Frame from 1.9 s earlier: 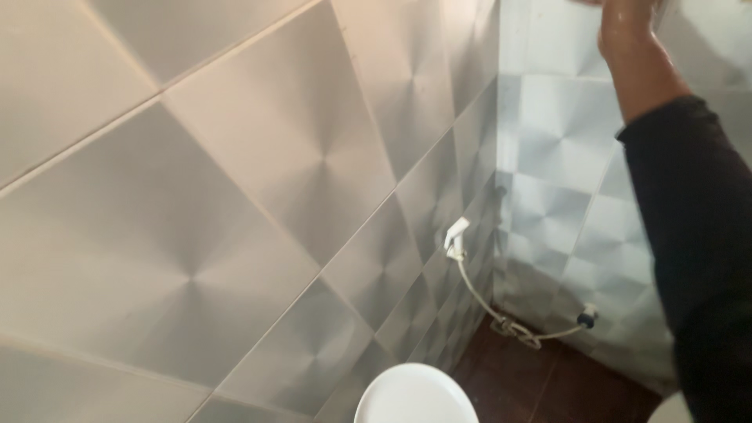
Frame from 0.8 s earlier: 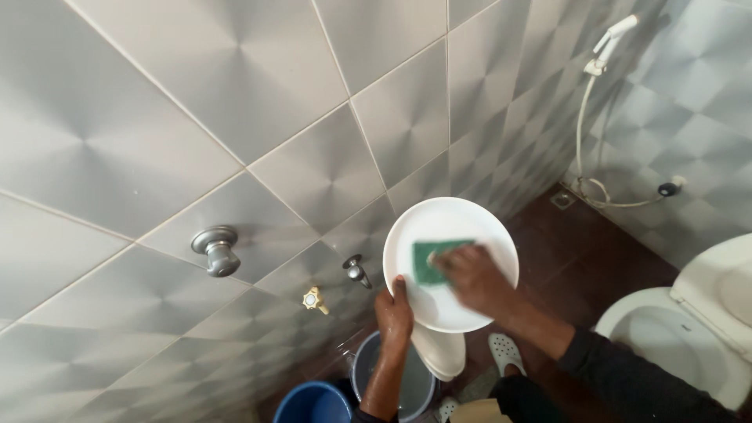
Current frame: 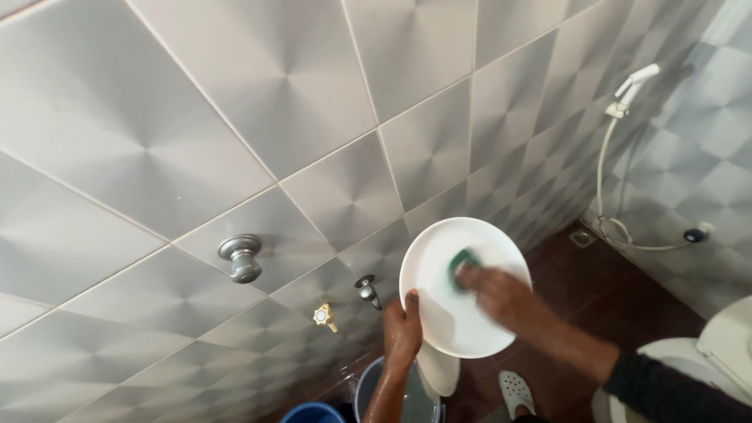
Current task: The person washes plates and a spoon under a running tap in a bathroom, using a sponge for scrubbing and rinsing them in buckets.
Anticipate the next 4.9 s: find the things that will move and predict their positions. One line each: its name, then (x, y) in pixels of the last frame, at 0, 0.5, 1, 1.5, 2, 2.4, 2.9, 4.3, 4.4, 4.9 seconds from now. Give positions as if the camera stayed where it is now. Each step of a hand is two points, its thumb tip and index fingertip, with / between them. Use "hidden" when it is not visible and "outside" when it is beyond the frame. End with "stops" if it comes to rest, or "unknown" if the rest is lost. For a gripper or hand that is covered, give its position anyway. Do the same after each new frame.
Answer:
white round plate: (465, 287) (452, 281) (454, 274) (456, 274) (462, 270) (457, 271) (470, 275) (486, 275) (485, 277) (508, 284)
pair of white plates: (438, 371) (440, 372) (437, 361) (438, 360) (444, 360) (434, 358) (442, 359) (449, 356) (450, 359) (464, 358)
green scouring sponge: (465, 270) (457, 271) (435, 280) (439, 282) (440, 277) (474, 250) (474, 253) (476, 277) (485, 268) (475, 279)
left hand: (411, 290)/(419, 304) (396, 289)/(404, 298) (401, 285)/(411, 296) (405, 286)/(414, 296) (409, 283)/(420, 291) (407, 281)/(416, 288) (413, 282)/(423, 289) (427, 280)/(435, 289) (427, 280)/(430, 288) (445, 280)/(452, 289)
right hand: (472, 290)/(458, 275) (486, 251)/(486, 224) (449, 293)/(439, 261) (457, 292)/(446, 267) (466, 278)/(446, 269) (468, 273)/(457, 263) (465, 276)/(453, 266) (483, 286)/(470, 284) (493, 280)/(479, 276) (502, 285)/(482, 281)

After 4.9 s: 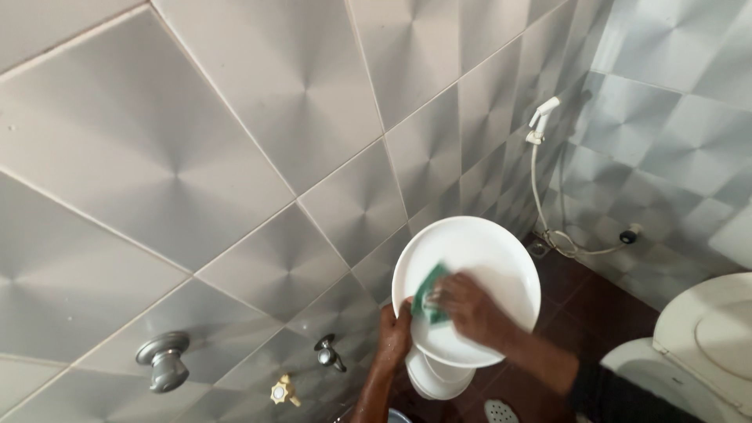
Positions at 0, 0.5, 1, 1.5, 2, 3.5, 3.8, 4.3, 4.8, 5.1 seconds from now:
white round plate: (465, 291) (453, 271) (451, 244) (468, 237) (458, 228) outside outside outside (316, 411) (310, 418)
pair of white plates: (439, 377) (432, 358) (433, 331) hidden hidden outside outside outside outside outside
green scouring sponge: (432, 294) (540, 218) (541, 168) (519, 125) outside hidden hidden hidden hidden hidden
cream plastic tap knob: (280, 392) (280, 392) (280, 392) (280, 392) (280, 392) (280, 392) (280, 392) (263, 377) (253, 361) (253, 361)
left hand: (406, 302)/(415, 309) (399, 283)/(407, 289) (398, 254)/(407, 262) (411, 245)/(418, 248) (402, 238)/(406, 238) outside outside outside outside outside
right hand: (458, 294)/(439, 294) (563, 214)/(558, 200) (565, 170)/(563, 156) (538, 124)/(530, 105) outside (378, 353)/(368, 337) (300, 395)/(291, 368) (297, 371)/(275, 370) outside/(285, 400) outside/(290, 396)

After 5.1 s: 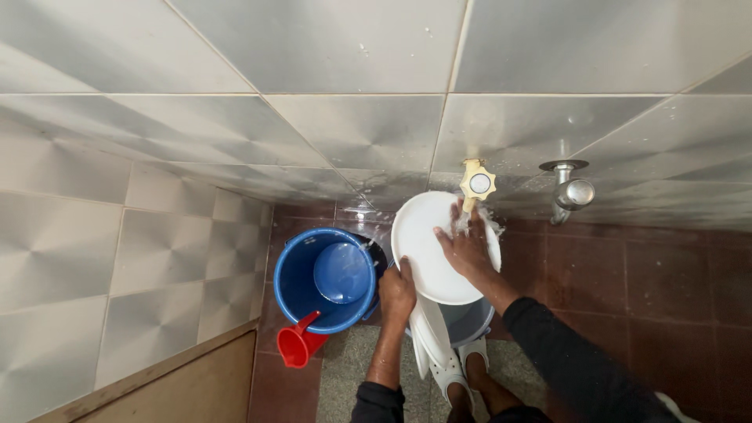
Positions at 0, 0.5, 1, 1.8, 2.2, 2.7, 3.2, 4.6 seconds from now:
white round plate: (445, 248) (442, 235) (445, 238) (451, 237) (455, 235) (457, 231) (429, 222) (453, 233)
pair of white plates: (429, 333) (429, 318) (425, 319) (374, 383) (380, 356) (390, 317) (371, 246) (405, 241)
left hand: (405, 256)/(410, 269) (403, 252)/(410, 269) (406, 271)/(405, 285) (362, 355)/(357, 360) (371, 345)/(370, 335) (386, 308)/(385, 299) (387, 270)/(387, 256) (426, 274)/(424, 270)
right hand: (431, 241)/(441, 207) (413, 255)/(411, 221) (488, 240)/(485, 235) (485, 235)/(481, 235) (499, 234)/(494, 232) (504, 229)/(504, 231) (463, 218)/(467, 202) (468, 244)/(480, 216)

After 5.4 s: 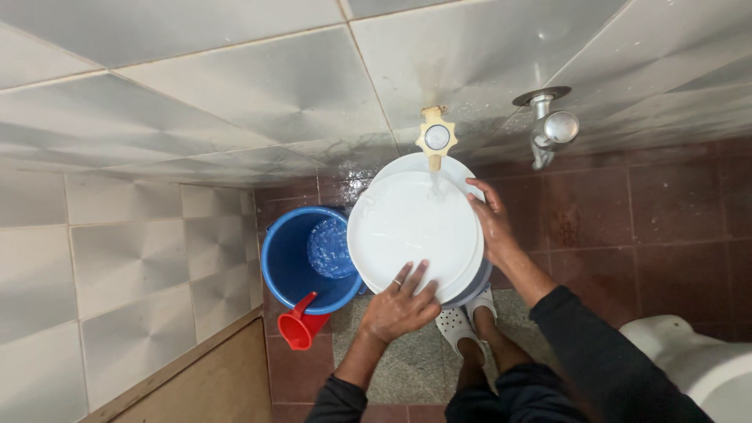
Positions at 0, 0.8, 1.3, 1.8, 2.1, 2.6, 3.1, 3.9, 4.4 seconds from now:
white round plate: (437, 209) (406, 200) (403, 194) (427, 221) (421, 221) (416, 225) (379, 243) (383, 272) (379, 270)
pair of white plates: (414, 236) (415, 288) (392, 277) (426, 221) (421, 221) (416, 225) (379, 243) (383, 272) (379, 270)
left hand: (425, 299)/(431, 299) (417, 334)/(409, 335) (393, 334)/(376, 342) (390, 275)/(388, 250) (382, 239)/(371, 229) (382, 242)/(374, 230) (361, 275)/(350, 261) (359, 298)/(350, 293) (354, 296)/(348, 291)
right hand: (468, 197)/(466, 183) (448, 204)/(447, 171) (453, 199)/(449, 182) (478, 195)/(471, 179) (462, 223)/(482, 190) (468, 193)/(455, 192) (449, 227)/(447, 232) (443, 269)/(442, 251) (453, 283)/(452, 280)

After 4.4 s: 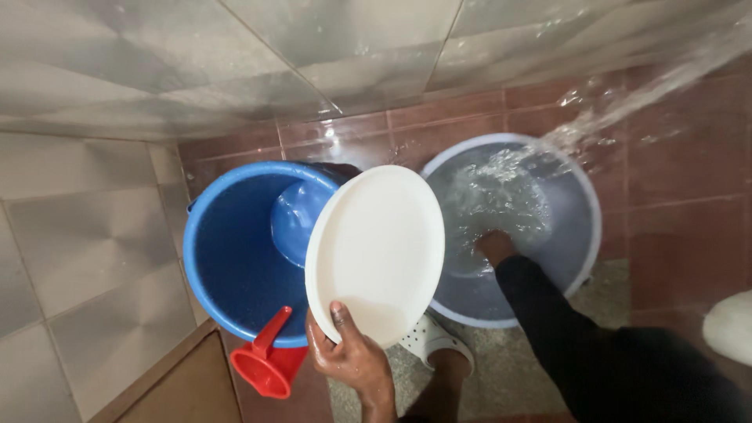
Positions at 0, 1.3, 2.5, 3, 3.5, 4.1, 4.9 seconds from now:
white round plate: (376, 256) (381, 261) (469, 178) (460, 162) (392, 204) (483, 184) (322, 239)
pair of white plates: (376, 256) (381, 261) (469, 178) (460, 162) (398, 204) (487, 184) (327, 240)
metal spoon: hidden (472, 116) (467, 183) (402, 208) (356, 235) (327, 251) (291, 271)
grey-blue plastic bucket: (505, 230) (505, 230) (505, 230) (505, 230) (505, 230) (505, 230) (474, 214)
left hand: (339, 307)/(329, 298) (335, 302)/(323, 291) (413, 192)/(404, 167) (403, 182)/(398, 185) (361, 222)/(355, 225) (454, 178)/(440, 173) (297, 256)/(290, 257)
right hand: (478, 244)/(476, 240) (473, 143)/(464, 116) (480, 208)/(463, 209) (508, 222)/(499, 222) (490, 197)/(474, 207) (468, 180)/(465, 193) (403, 262)/(404, 252)

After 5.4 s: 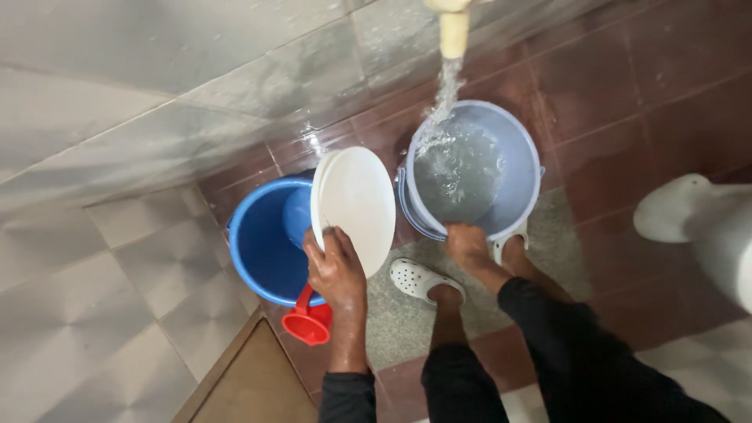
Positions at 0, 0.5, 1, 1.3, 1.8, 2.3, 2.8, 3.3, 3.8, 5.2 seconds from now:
white round plate: (353, 213) (388, 203) (395, 209) (398, 213) (399, 207) (390, 197) (372, 209) (379, 210) (364, 197) (450, 136)
pair of white plates: (355, 213) (388, 203) (395, 209) (398, 213) (399, 207) (390, 197) (372, 209) (379, 208) (366, 195) (450, 136)
metal spoon: (333, 240) (351, 229) (367, 220) (378, 231) (380, 225) (370, 219) (356, 235) (356, 242) (346, 239) (364, 199)
grey-blue plastic bucket: (472, 172) (478, 210) (480, 219) (480, 210) (482, 204) (499, 228) (508, 173) (439, 139) (457, 148) (457, 148)
left hand: (334, 229)/(328, 230) (371, 213)/(364, 214) (373, 210)/(367, 216) (376, 214)/(367, 220) (377, 207)/(366, 212) (366, 201)/(357, 208) (347, 217)/(341, 226) (344, 228)/(335, 234) (332, 228)/(338, 230) (351, 177)/(362, 172)
right hand: (445, 234)/(444, 233) (484, 235)/(480, 224) (485, 224)/(485, 219) (467, 198)/(479, 211) (510, 171)/(521, 191) (531, 171)/(546, 183) (494, 198)/(500, 186) (459, 212)/(450, 207) (436, 137)/(431, 141) (518, 131)/(522, 107)

